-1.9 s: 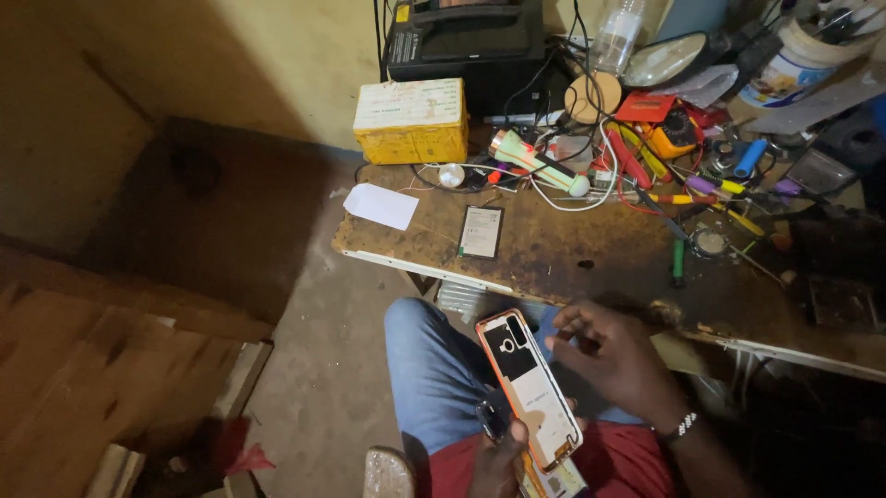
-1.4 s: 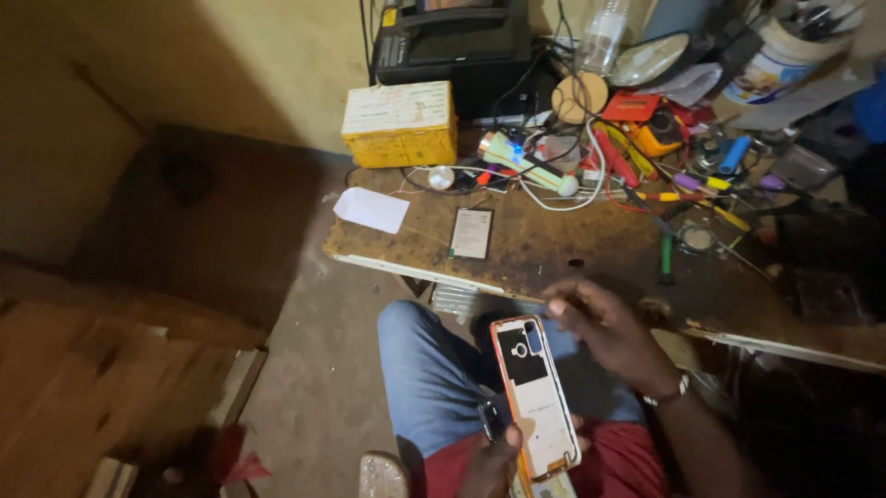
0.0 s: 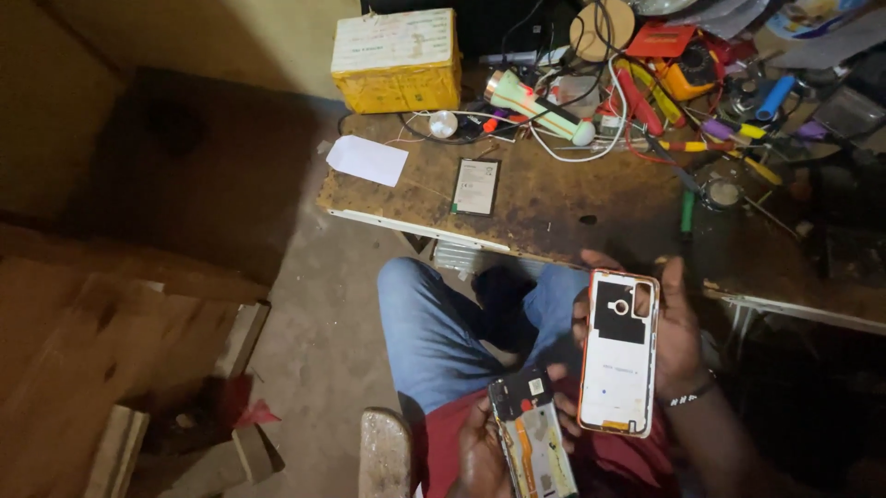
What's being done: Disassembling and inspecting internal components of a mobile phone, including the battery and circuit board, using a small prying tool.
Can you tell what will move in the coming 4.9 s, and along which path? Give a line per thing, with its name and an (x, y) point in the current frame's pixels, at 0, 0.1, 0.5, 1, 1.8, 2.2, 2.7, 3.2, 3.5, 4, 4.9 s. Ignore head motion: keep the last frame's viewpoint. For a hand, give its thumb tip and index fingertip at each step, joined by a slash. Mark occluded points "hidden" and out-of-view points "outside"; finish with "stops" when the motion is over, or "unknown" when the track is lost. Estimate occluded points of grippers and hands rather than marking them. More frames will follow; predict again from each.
orange-edged phone back cover with white interior: (619, 353) (618, 357) (621, 264) (608, 227) (601, 226) stops
opened black phone body: (533, 439) (532, 434) (516, 412) (573, 336) (584, 332) (571, 349) (480, 335) (465, 189) (474, 184) (481, 188) (481, 188)
flat silver phone battery: (476, 187) (476, 187) (476, 187) (476, 187) (476, 187) (478, 187) (481, 191) (585, 315) (603, 281) (594, 340) (585, 366)
left hand: (487, 396)/(562, 373) (486, 390)/(561, 369) (460, 366)/(517, 360) (544, 289)/(584, 272) (584, 286)/(600, 271) (559, 306)/(585, 297) (450, 293)/(481, 290) (443, 160)/(437, 157) (450, 177)/(429, 156) (559, 278)/(558, 294) (553, 306)/(545, 332)
right hand: (679, 262)/(583, 258) (675, 265)/(583, 262) (686, 187)/(607, 197) (644, 153)/(640, 173) (555, 196)/(562, 166) (475, 219)/(489, 163) (488, 190)/(501, 143) (592, 295)/(587, 267) (613, 276)/(611, 248) (579, 315)/(577, 293) (566, 307)/(570, 325)

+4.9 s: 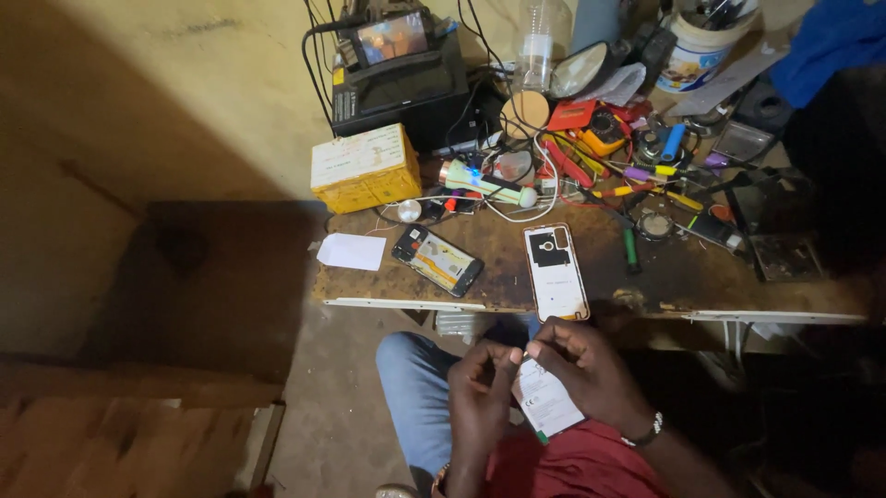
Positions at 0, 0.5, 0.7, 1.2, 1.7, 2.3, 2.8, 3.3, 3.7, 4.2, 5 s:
opened black phone body: (438, 260) (442, 259) (443, 259) (443, 260) (526, 374) (528, 382) (523, 379) (519, 402) (516, 408) (508, 423) (513, 423)
flat silver phone battery: (548, 397) (545, 374) (558, 372) (554, 368) (527, 352) (534, 398) (531, 390) (529, 415) (527, 421) (522, 435) (527, 435)
left hand: (517, 349)/(517, 374) (461, 277)/(394, 238) (467, 281)/(403, 231) (469, 290)/(410, 226) (539, 442)/(497, 319) (549, 462)/(494, 327) (543, 455)/(463, 339) (509, 399)/(516, 374) (508, 400)/(509, 380) (503, 397)/(507, 394) (504, 398)/(507, 389)
right hand: (529, 348)/(538, 363) (554, 338)/(562, 342) (566, 335)/(572, 338) (566, 330)/(570, 334) (538, 314)/(538, 314) (529, 364)/(535, 358) (533, 385)/(514, 369) (536, 354)/(552, 377) (530, 380)/(535, 384) (526, 396)/(525, 397) (538, 371)/(531, 388)

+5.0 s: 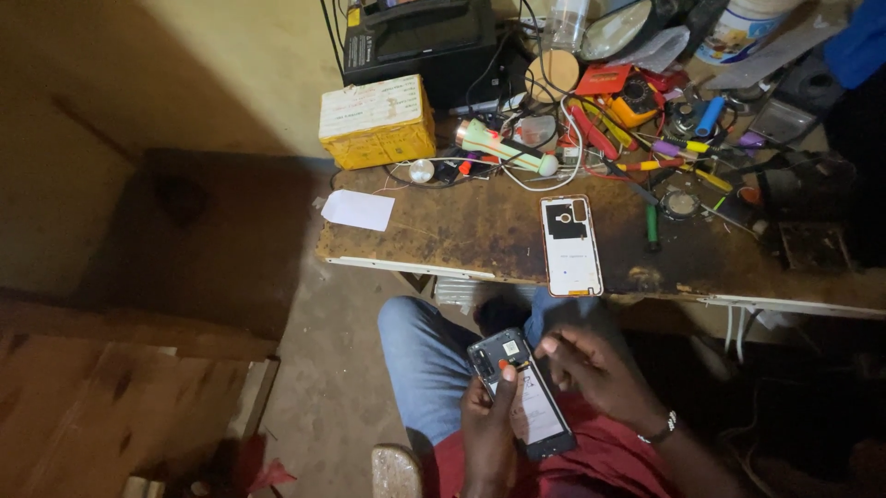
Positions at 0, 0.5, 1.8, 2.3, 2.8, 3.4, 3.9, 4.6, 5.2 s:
orange-edged phone back cover with white interior: (570, 245) (570, 245) (536, 401) (525, 430) (531, 442) (527, 441) (531, 442) stops
opened black phone body: (522, 394) (523, 392) (459, 368) (425, 388) (422, 399) stops
flat silver phone battery: (533, 407) (529, 399) (464, 370) (432, 390) (433, 403) (431, 402) (434, 404) stops
left hand: (511, 368)/(514, 360) (508, 381)/(520, 354) (461, 395)/(483, 326) (440, 421)/(449, 348) (456, 448)/(449, 359) (449, 442)/(449, 358) (461, 449)/(450, 359) (468, 449)/(449, 357) (470, 450)/(451, 358)
right hand: (548, 344)/(538, 361) (600, 294)/(601, 290) (555, 377)/(566, 389) (543, 406)/(547, 409) (540, 410)/(553, 416) (541, 406)/(553, 418) (545, 417)/(553, 425) (553, 410)/(544, 406) (553, 400)/(549, 407)

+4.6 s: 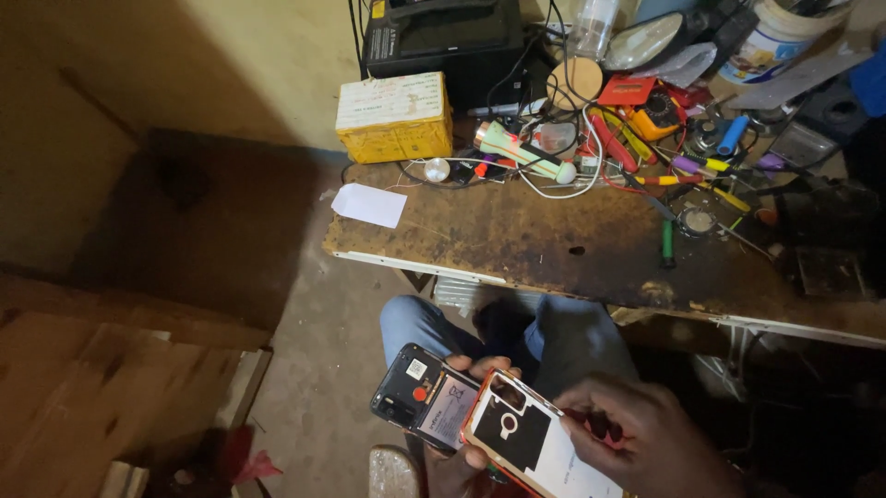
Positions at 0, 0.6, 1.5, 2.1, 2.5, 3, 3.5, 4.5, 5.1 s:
orange-edged phone back cover with white interior: (548, 451) (550, 451) (553, 451) (553, 447) (558, 449) (566, 450) (561, 451) (561, 452) (546, 432)
opened black phone body: (436, 404) (439, 404) (447, 403) (447, 401) (449, 403) (454, 408) (446, 409) (449, 409) (436, 395)
flat silver phone battery: (448, 409) (451, 411) (458, 410) (458, 406) (461, 407) (467, 413) (460, 414) (462, 414) (443, 397)
left hand: (480, 459)/(463, 363) (483, 460)/(465, 364) (486, 452)/(472, 363) (486, 442)/(471, 360) (493, 447)/(476, 362) (502, 452)/(479, 365) (494, 456)/(474, 366) (498, 454)/(476, 366) (473, 436)/(460, 355)
right hand: (566, 424)/(556, 419) (566, 414)/(560, 420) (571, 428)/(559, 426) (575, 423)/(571, 421) (574, 417)/(571, 413) (582, 413)/(584, 407) (582, 417)/(580, 400) (565, 412)/(552, 382) (579, 415)/(554, 411)

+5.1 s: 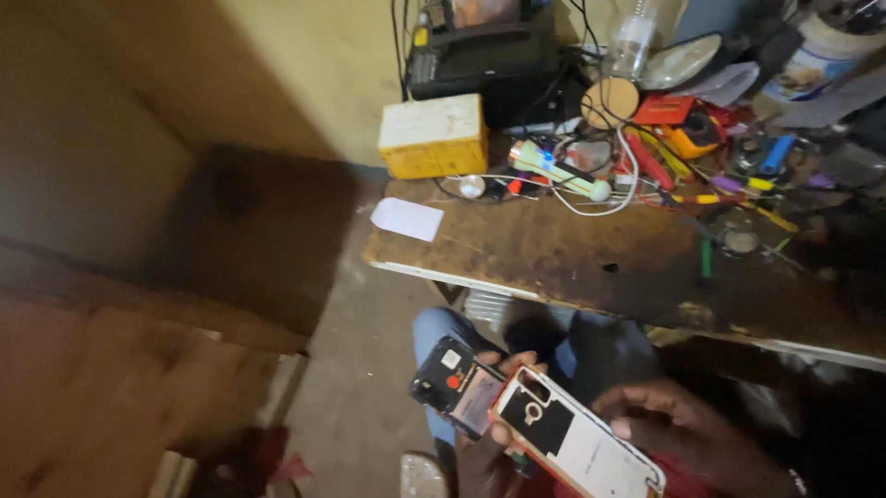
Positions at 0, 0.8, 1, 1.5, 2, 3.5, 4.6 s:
orange-edged phone back cover with white interior: (576, 441) (568, 397) (570, 370) (564, 368) (558, 368) (652, 264) (656, 263)
opened black phone body: (469, 396) (443, 391) (477, 382) (542, 375) (536, 375) (535, 425) (574, 459)
flat silver phone battery: (476, 398) hidden hidden hidden hidden (538, 447) hidden
left hand: (504, 436)/(493, 360) (424, 374)/(450, 351) (454, 369)/(456, 364) (525, 360)/(514, 345) (516, 361)/(504, 341) (509, 398)/(586, 383) (574, 415)/(628, 481)
right hand: (610, 428)/(586, 424) (603, 399)/(582, 389) (598, 392)/(589, 375) (578, 403)/(566, 380) (572, 408)/(560, 379) (668, 277)/(668, 268) (621, 415)/(589, 414)

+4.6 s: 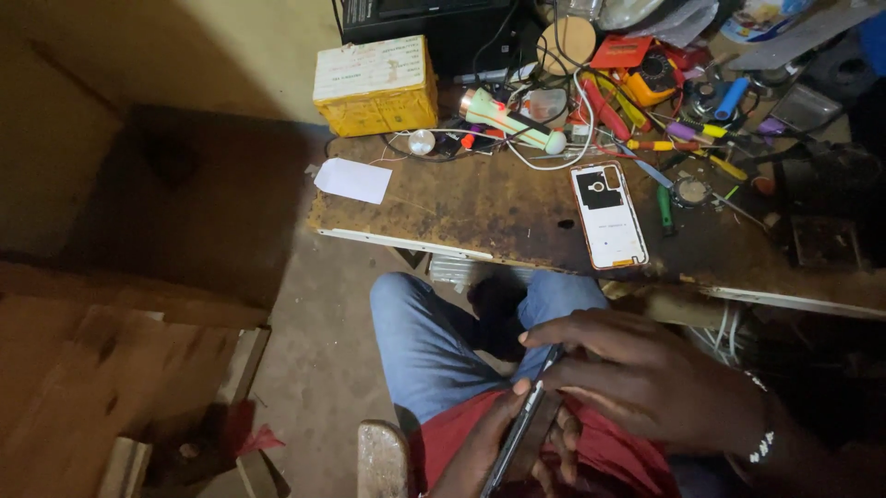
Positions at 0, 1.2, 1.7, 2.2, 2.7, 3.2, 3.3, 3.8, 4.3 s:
opened black phone body: (525, 422) hidden hidden (435, 217) (459, 202) (458, 193) (453, 189) (458, 202) (460, 204)
right hand: (566, 380)/(534, 381) (690, 362)/(682, 335) (628, 370)/(631, 355) (611, 393)/(609, 367) (633, 372)/(634, 360) (727, 233)/(737, 200) (715, 220)/(731, 174) (783, 258)/(796, 236) (686, 247)/(692, 229)

